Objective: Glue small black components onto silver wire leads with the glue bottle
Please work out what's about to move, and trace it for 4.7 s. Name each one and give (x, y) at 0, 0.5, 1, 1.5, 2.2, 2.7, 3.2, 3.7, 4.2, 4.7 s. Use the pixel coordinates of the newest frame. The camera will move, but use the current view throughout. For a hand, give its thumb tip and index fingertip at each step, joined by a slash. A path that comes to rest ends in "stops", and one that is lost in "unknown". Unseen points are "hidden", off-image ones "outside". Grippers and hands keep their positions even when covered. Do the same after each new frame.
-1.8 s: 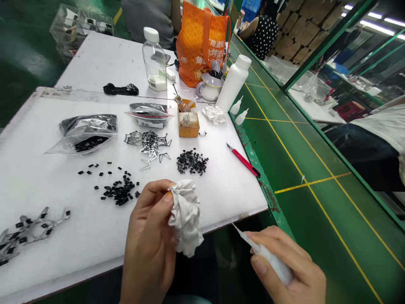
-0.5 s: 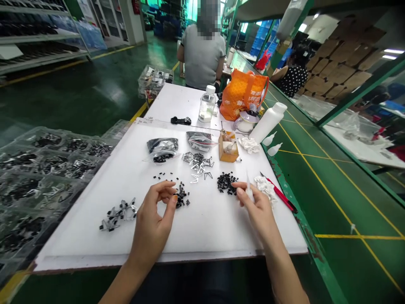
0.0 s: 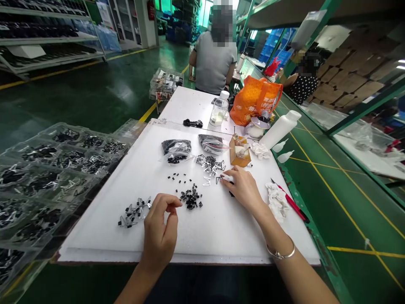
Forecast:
small white glue bottle with long nozzle: (228, 178) (243, 202) (262, 238) (268, 255) (243, 247) (245, 245) (252, 237) (228, 215) (213, 210) (243, 196)
bent silver wire lead: (218, 178) (225, 195) (235, 244) (235, 251) (235, 260) (240, 263) (235, 263) (213, 243) (162, 225) (165, 219)
left hand: (171, 209)/(182, 208) (182, 220)/(191, 210) (222, 238)/(233, 242) (230, 289)/(249, 295) (223, 257)/(234, 258) (228, 258)/(239, 261) (217, 260)/(232, 266) (201, 244)/(214, 245) (158, 226)/(161, 226) (164, 217)/(160, 214)
right hand: (223, 180)/(220, 177) (226, 196)/(230, 199) (242, 228)/(240, 222) (239, 255)/(239, 245) (231, 242)/(225, 245) (231, 238)/(233, 240) (229, 231)/(227, 234) (219, 211)/(213, 209) (207, 211)/(202, 208) (235, 194)/(235, 195)

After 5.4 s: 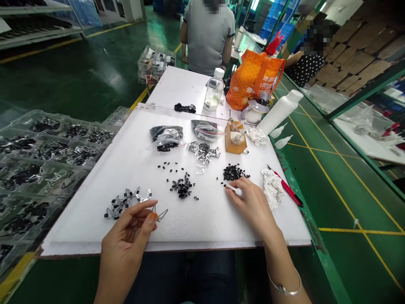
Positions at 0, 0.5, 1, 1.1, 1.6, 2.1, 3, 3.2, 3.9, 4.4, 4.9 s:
small white glue bottle with long nozzle: (237, 192) (244, 193) (300, 216) (307, 209) (312, 194) (316, 198) (313, 275) (306, 266) (301, 261) (301, 259) (298, 258)
bent silver wire lead: (159, 215) (156, 212) (153, 204) (151, 206) (159, 208) (176, 214) (215, 228) (216, 229) (220, 231) stops
left hand: (157, 210)/(155, 203) (153, 206)/(150, 201) (153, 206)/(145, 197) (154, 209)/(145, 199) (159, 212)/(148, 199) unknown
right hand: (229, 188)/(227, 189) (231, 184)/(226, 187) (297, 205)/(299, 196) (294, 198)/(299, 195) (316, 187)/(294, 189) (318, 189)/(296, 189) outside/(269, 249) (349, 298)/(273, 243) (341, 284)/(273, 238) (336, 279)/(272, 236) (333, 277)/(271, 235)

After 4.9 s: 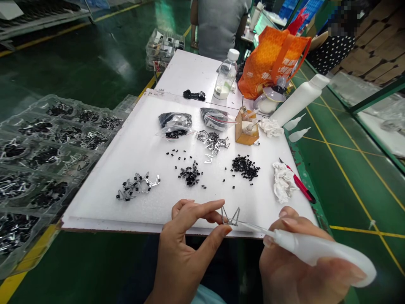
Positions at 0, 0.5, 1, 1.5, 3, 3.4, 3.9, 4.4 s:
small white glue bottle with long nozzle: (318, 251) (319, 253) (318, 255) (335, 251) (331, 251) (304, 218) (215, 183) (253, 202)
bent silver wire lead: (231, 219) (230, 218) (231, 219) (230, 217) (229, 216) (218, 209) (154, 189) (181, 192)
small black component: hidden hidden hidden hidden (205, 185) (205, 185) (201, 187) (241, 195)
left hand: (225, 222)/(227, 203) (225, 221)/(226, 200) (225, 222)/(228, 203) (225, 221)/(226, 201) (223, 219)/(224, 201) (211, 211)/(209, 194) (154, 191)/(143, 178) (177, 192)/(173, 180)
right hand: (362, 274)/(286, 226) (363, 278)/(287, 229) (364, 279)/(285, 230) (383, 272)/(304, 229) (377, 268)/(302, 230) (300, 209)/(282, 196) (207, 190)/(208, 190) (241, 192)/(234, 193)

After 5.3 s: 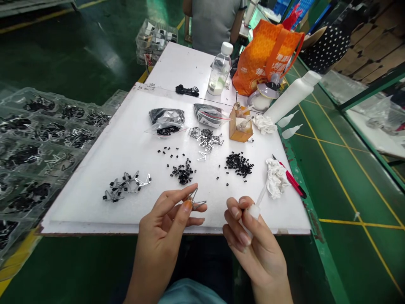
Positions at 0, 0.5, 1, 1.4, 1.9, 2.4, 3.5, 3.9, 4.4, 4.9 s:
small white glue bottle with long nozzle: (252, 215) (256, 224) (253, 220) (258, 222) (250, 217) (252, 218) (253, 224) (254, 223) (256, 221) (282, 148)
bent silver wire lead: (196, 199) (206, 206) (208, 204) (209, 204) (212, 205) (215, 208) (227, 220) (227, 219) (230, 218) (219, 215)
small black component: (241, 209) (237, 211) (237, 209) (242, 212) (233, 206) (234, 208) (228, 218) (228, 217) (228, 217) (213, 209)
left hand: (193, 198)/(197, 186) (204, 203)/(210, 191) (209, 204)/(211, 191) (209, 201)/(212, 191) (212, 204)/(212, 198) (212, 210)/(213, 207) (217, 224)/(227, 225) (219, 223)/(229, 226) (217, 224)/(229, 226) (216, 210)/(214, 214)
right hand: (244, 209)/(242, 207) (239, 213)/(238, 209) (234, 208)/(236, 207) (236, 215)/(242, 209) (232, 207)/(236, 205) (233, 206)/(238, 208) (227, 222)/(230, 223) (226, 220)/(230, 221) (226, 219)/(237, 217) (263, 132)/(263, 128)

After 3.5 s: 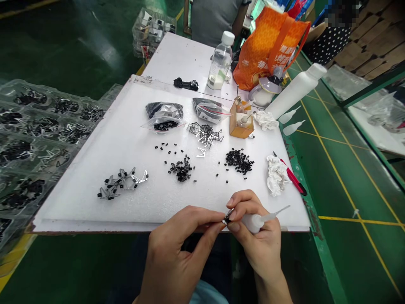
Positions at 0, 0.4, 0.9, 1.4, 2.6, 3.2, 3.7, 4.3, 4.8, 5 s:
small white glue bottle with long nozzle: (254, 223) (254, 222) (256, 220) (283, 144) (276, 199) (283, 190) (269, 114) (233, 173) (259, 218) (263, 223)
bent silver wire lead: (226, 219) (226, 218) (230, 217) (218, 214) (209, 210) (210, 210) (196, 208) (204, 218) (205, 203) (208, 202)
small black component: (228, 219) (228, 218) (229, 219) (212, 208) (201, 203) (202, 203) (190, 198) (199, 207) (198, 195) (199, 197)
thin metal needle: hidden hidden hidden hidden (230, 194) (243, 178) (247, 110) hidden hidden hidden
left hand: (215, 223)/(226, 224) (218, 222)/(228, 225) (216, 223)/(228, 226) (215, 209)/(212, 213) (205, 205)/(199, 214) (204, 205)/(199, 212) (188, 202)/(186, 208) (195, 216)/(195, 219) (199, 195)/(199, 202) (204, 198)/(198, 206)
right hand: (226, 221)/(229, 222) (225, 219)/(229, 220) (225, 218)/(237, 216) (265, 128)/(265, 124) (288, 169)/(267, 184) (300, 155)/(280, 170) (254, 106)/(254, 105) (220, 173)/(221, 175) (253, 198)/(245, 196) (260, 206)/(253, 199)

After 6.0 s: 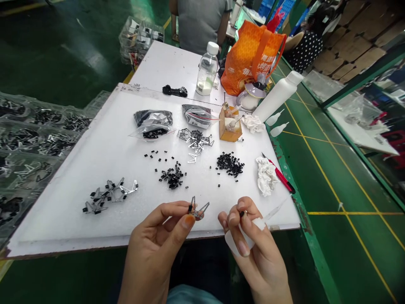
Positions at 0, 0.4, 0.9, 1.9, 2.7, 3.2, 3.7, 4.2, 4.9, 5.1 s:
small white glue bottle with long nozzle: (248, 233) (244, 235) (240, 237) (243, 232) (249, 146) (251, 119) (281, 156) (270, 205) (259, 117) (247, 150)
bent silver wire lead: (199, 211) (204, 214) (211, 219) (217, 219) (202, 214) (188, 212) (186, 205) (192, 209) (185, 207) (185, 210)
small black component: (190, 209) (197, 213) (204, 224) (212, 229) (192, 211) (179, 207) (175, 202) (181, 204) (173, 205) (173, 211)
small black component: (242, 214) (228, 218) (216, 223) (218, 219) (210, 217) (195, 218) (193, 211) (199, 212) (193, 211) (192, 212)
thin metal needle: hidden hidden hidden hidden hidden (230, 114) (229, 141) (226, 201) (239, 109) hidden
left hand: (198, 210)/(188, 215) (200, 215)/(193, 220) (204, 222)/(203, 228) (202, 228)/(213, 229) (198, 211)/(193, 216) (182, 206)/(177, 212) (176, 202)/(173, 207) (181, 204)/(177, 208) (177, 208)/(171, 209) (179, 211)/(173, 217)
right hand: (242, 216)/(241, 212) (226, 218)/(230, 217) (214, 225)/(220, 225) (218, 220)/(225, 218) unknown

